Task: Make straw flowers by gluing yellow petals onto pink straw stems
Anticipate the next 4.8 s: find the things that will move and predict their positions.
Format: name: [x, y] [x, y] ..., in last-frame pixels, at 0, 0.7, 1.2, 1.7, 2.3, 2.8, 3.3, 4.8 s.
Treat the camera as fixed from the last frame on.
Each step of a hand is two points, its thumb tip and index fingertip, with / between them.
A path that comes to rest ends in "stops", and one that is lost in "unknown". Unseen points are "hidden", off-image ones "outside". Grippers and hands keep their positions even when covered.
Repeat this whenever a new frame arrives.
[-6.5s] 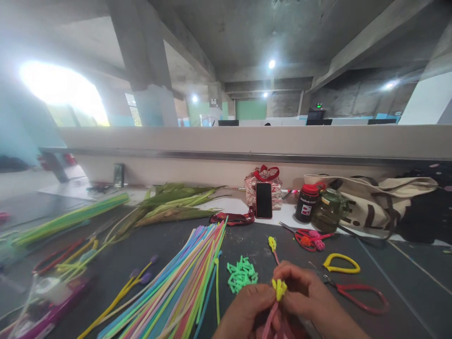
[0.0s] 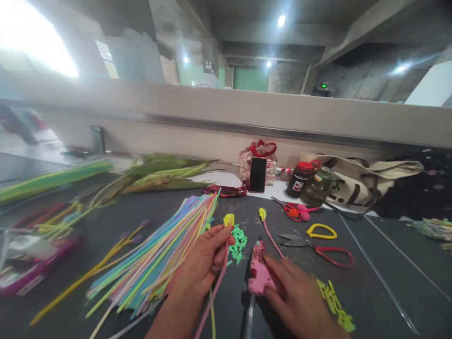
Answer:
pink straw stem with yellow petals: [226, 250] [248, 269] [252, 263] [252, 252] [252, 251] [254, 253] [257, 252] [259, 255]
pink hot glue gun: [260, 275] [250, 286] stops
short yellow straw petal: hidden hidden [283, 277] [262, 246] [260, 248] [259, 247] [260, 246] hidden
left hand: [234, 230]/[233, 240] [256, 249]/[253, 256] [258, 253]/[255, 263] [254, 258]/[255, 255] [253, 257]/[254, 261] [256, 259]/[259, 266] [257, 261]/[260, 264] [258, 265]/[258, 273]
right hand: [275, 291]/[265, 263] [288, 281]/[279, 286] [285, 275]/[287, 282] [266, 244]/[265, 249] [265, 248]/[265, 255] [264, 245]/[262, 254] [265, 246]/[263, 254] [264, 251]/[261, 235]

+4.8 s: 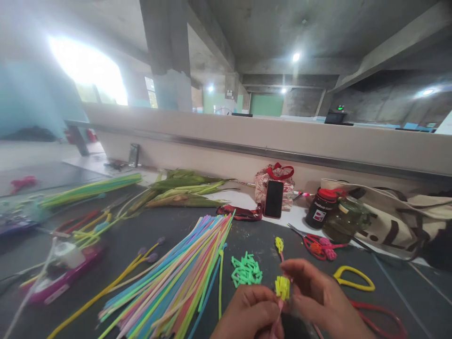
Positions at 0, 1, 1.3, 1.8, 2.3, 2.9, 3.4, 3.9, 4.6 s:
pink straw stem with yellow petals: [281, 299] [274, 286] [273, 286] [278, 293] [276, 292] [280, 294] [279, 292] [271, 288] [270, 289]
left hand: [280, 313]/[279, 325] [265, 292]/[270, 298] [272, 291]/[266, 295] [274, 298]/[267, 301] [268, 298]/[266, 302] unknown
right hand: [286, 295]/[282, 273] [278, 303]/[270, 271] [278, 309]/[267, 277] [277, 314]/[270, 273] [278, 300]/[269, 276] [281, 301]/[273, 291] [279, 301]/[273, 285] [282, 300]/[275, 278] [294, 291]/[298, 300]

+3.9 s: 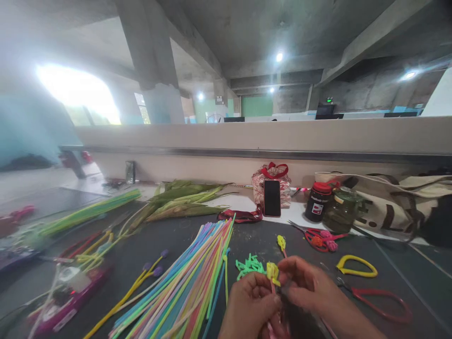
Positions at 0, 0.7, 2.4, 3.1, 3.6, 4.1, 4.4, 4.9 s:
pink straw stem with yellow petals: [273, 285] [272, 286] [241, 284] [268, 287] [267, 288] [262, 285] [236, 287] [266, 304]
pink hot glue gun: [274, 331] [274, 331] [329, 288] [324, 300] [324, 300] [334, 300] [300, 338] outside
short yellow straw petal: hidden [292, 278] [308, 310] stops
left hand: [285, 298]/[273, 294] [278, 298]/[271, 293] [243, 265]/[242, 277] [268, 278]/[270, 288] [271, 278]/[271, 293] [262, 270]/[263, 283] [241, 268]/[243, 269] [270, 284]/[269, 291]
right hand: [285, 295]/[277, 275] [297, 286]/[301, 294] [289, 274]/[282, 264] [274, 307]/[265, 270] [283, 298]/[275, 285] [294, 282]/[286, 272] outside/[301, 324] [324, 334]/[313, 317]

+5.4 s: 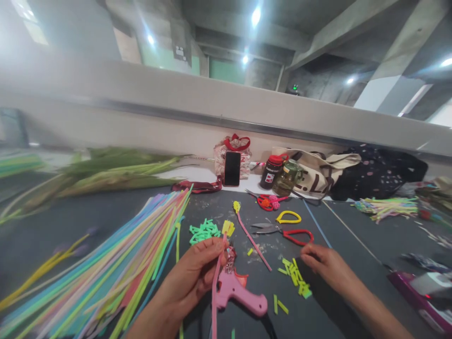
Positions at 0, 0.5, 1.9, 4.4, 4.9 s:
pink straw stem with yellow petals: [220, 261] [226, 264] [233, 250] [232, 244] [232, 244]
short yellow straw petal: hidden [297, 261] [238, 241] hidden hidden
left hand: [229, 247]/[226, 254] [232, 248]/[230, 257] [235, 250]/[232, 262] unknown
right hand: [303, 256]/[300, 262] [301, 260]/[303, 268] [243, 240]/[240, 239] [225, 251]/[230, 244] [229, 254]/[230, 244]

